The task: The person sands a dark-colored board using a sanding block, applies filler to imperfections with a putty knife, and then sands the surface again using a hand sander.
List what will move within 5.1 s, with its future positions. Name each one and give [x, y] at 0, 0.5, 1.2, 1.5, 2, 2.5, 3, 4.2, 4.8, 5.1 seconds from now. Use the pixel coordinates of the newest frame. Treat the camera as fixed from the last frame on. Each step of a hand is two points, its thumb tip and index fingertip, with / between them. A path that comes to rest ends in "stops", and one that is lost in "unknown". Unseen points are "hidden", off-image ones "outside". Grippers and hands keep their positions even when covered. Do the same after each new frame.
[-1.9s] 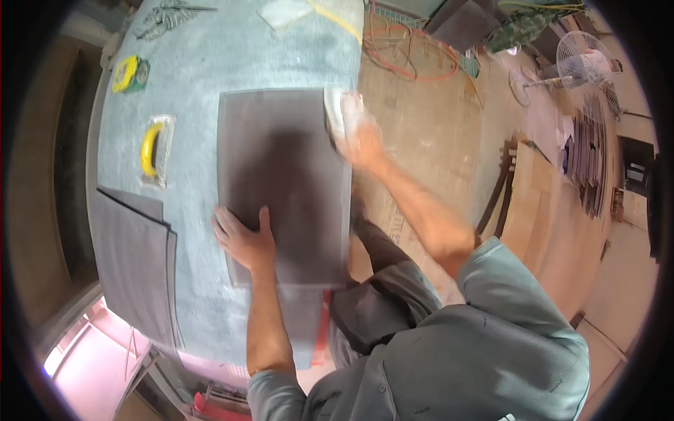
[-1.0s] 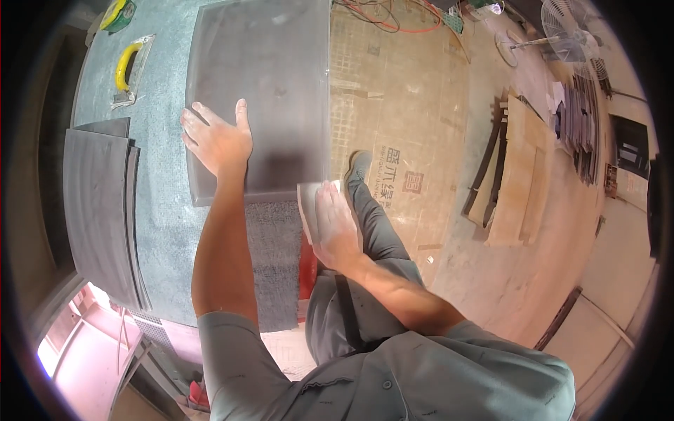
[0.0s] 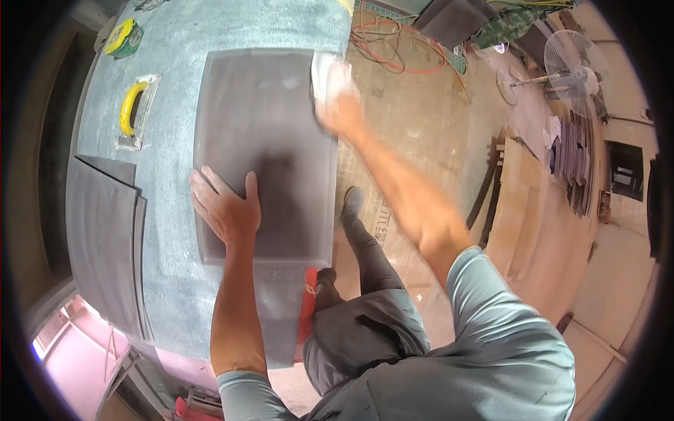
dark rectangular board: [269, 156] [269, 156] [269, 156] [269, 156] [264, 157] [248, 159] [235, 142] stops
white square sanding block: [330, 82] [329, 68] [320, 153] [290, 124] [288, 40] [266, 102] [302, 73] [264, 192] [265, 218] [264, 219]
orange air blow gun: hidden hidden hidden hidden hidden outside outside [303, 2] outside outside
right hand: [314, 93]/[330, 64] [327, 91]/[332, 54] [322, 167]/[315, 135] [302, 138]/[283, 107] [288, 59]/[278, 33] [283, 112]/[273, 104] outside outside outside outside

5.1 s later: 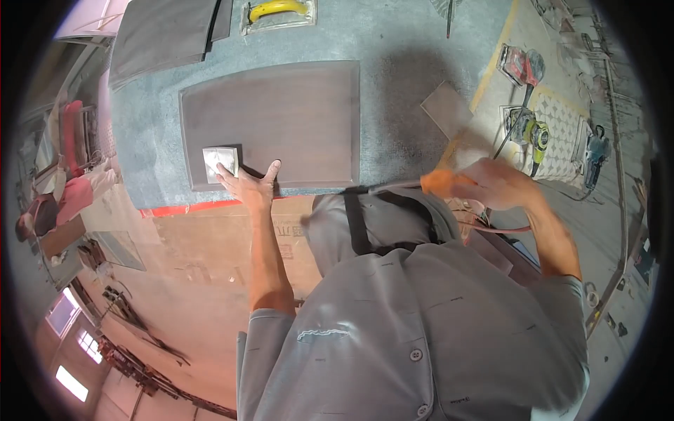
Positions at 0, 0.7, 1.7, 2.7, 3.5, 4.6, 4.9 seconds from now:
white square sanding block: [221, 165] [260, 187] [335, 5] [361, 29] [365, 30] [371, 34] [370, 38]
orange air blow gun: [444, 183] [563, 119] [551, 58] stops
left hand: [279, 163]/[244, 169] [279, 189]/[261, 173] outside outside [383, 1]/outside [388, 6]/outside [370, 2]/outside
right hand: [456, 194]/[474, 198] [561, 115]/[557, 126] outside outside [394, 2]/outside outside outside

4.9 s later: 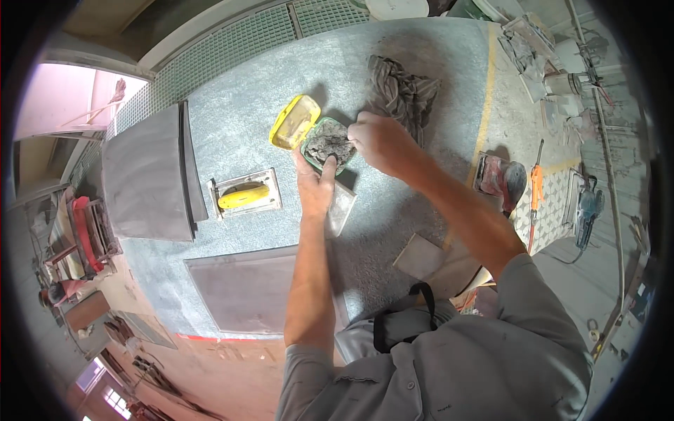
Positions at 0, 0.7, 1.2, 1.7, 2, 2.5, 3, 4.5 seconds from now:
white square sanding block: [338, 208] [343, 206] [344, 204] [351, 200] [351, 200] [352, 199] [351, 200] [304, 344]
green filler tub with yellow lid: [327, 145] [327, 146] [325, 144] [325, 146] [321, 146] [322, 148] [323, 147] [318, 164]
small putty knife: [352, 140] [340, 137] [337, 138] [336, 146] [334, 139] [337, 142] [342, 139] [374, 306]
left hand: [331, 159]/[303, 138] [332, 162]/[300, 138] [333, 157]/[301, 141] [332, 153]/[300, 143] [332, 151]/[301, 145] [331, 153]/[300, 147] [330, 152]/[298, 146] [274, 317]/[278, 320]
right hand: [353, 142]/[359, 140] [349, 149]/[349, 147] [349, 141]/[349, 138] [342, 145]/[347, 145] [342, 141]/[347, 142] [341, 144]/[352, 145] [336, 145]/[343, 140] [386, 315]/[381, 310]

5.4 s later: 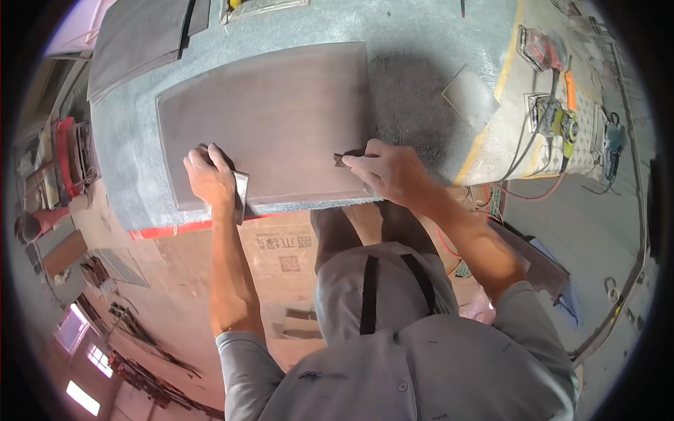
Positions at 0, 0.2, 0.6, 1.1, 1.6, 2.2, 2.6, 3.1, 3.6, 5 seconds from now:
small putty knife: [348, 158] [342, 149] [340, 148] [341, 148] [337, 143] [341, 162] [339, 163] [346, 150] [354, 143] [339, 161]
right hand: [359, 168]/[348, 160] [352, 160]/[343, 153] [356, 159]/[342, 145] [357, 159]/[338, 147] [358, 157]/[334, 144] [354, 171]/[343, 162] [350, 175]/[346, 168] [365, 162]/[349, 148] [371, 161]/[362, 151] [356, 170]/[348, 159]

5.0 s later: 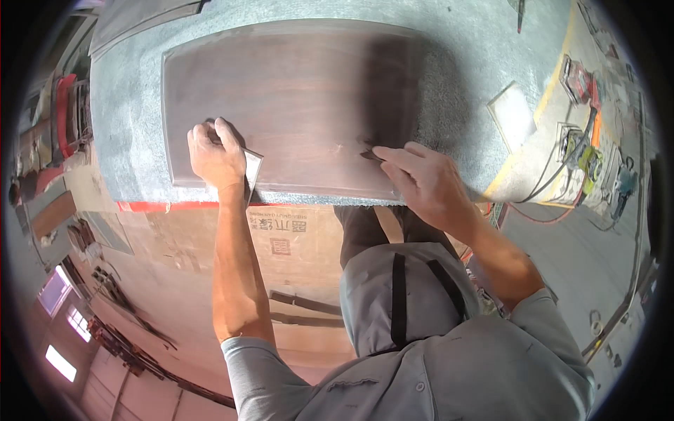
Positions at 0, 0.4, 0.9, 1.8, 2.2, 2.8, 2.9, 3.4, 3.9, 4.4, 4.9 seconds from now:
white square sanding block: [251, 175] [243, 175] [174, 108] [179, 75] [185, 76] [183, 77] [182, 77] [182, 78] [184, 77] stops
small putty knife: [372, 155] [377, 199] [322, 207] [228, 152] [208, 181] [236, 132] [238, 126] [237, 130] [322, 139] [188, 196] [190, 189]
left hand: [220, 118]/[218, 131] [219, 119]/[216, 133] [203, 59]/[190, 44] [224, 32]/[208, 40] [227, 32]/[212, 39] [225, 34]/[212, 41] [225, 33]/[212, 41] [226, 33]/[211, 41] [226, 33]/[212, 43] [231, 29]/[222, 31] [230, 31]/[219, 37]
right hand: [390, 169]/[382, 155] [383, 206]/[382, 206] [326, 219]/[324, 212] [203, 177]/[212, 169] [201, 187]/[204, 180] [231, 149]/[231, 136] [233, 144]/[233, 130] [233, 153]/[236, 125] [302, 149]/[323, 134] [181, 205]/[184, 196] [187, 200]/[191, 193]

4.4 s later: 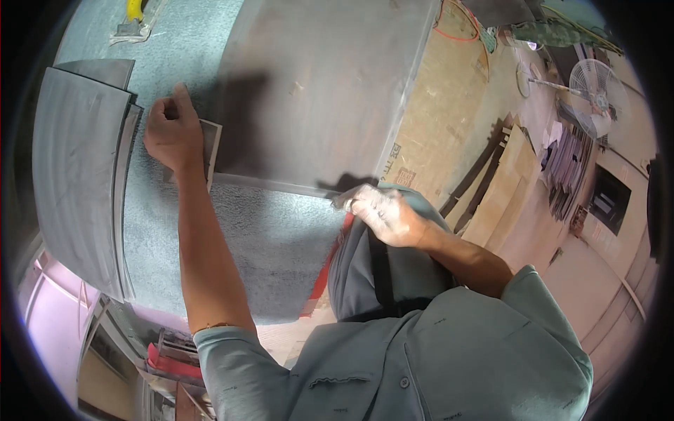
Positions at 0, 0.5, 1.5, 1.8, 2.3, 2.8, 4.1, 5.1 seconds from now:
small putty knife: [345, 199] [340, 190] [308, 151] [308, 147] [305, 142] [311, 137] [278, 167] [256, 148]
left hand: [183, 83]/[176, 105] [184, 83]/[182, 106] [185, 84]/[183, 106] [186, 81]/[184, 104] [187, 84]/[185, 107] [187, 82]/[184, 106] [152, 101]/[169, 110] [142, 109]/[166, 111]
right hand: [353, 211]/[343, 206] [351, 198]/[345, 190] [326, 169]/[308, 149] [324, 162]/[306, 146] [319, 159]/[306, 144] [327, 149]/[315, 138] [300, 177]/[276, 166] [278, 158]/[254, 148]

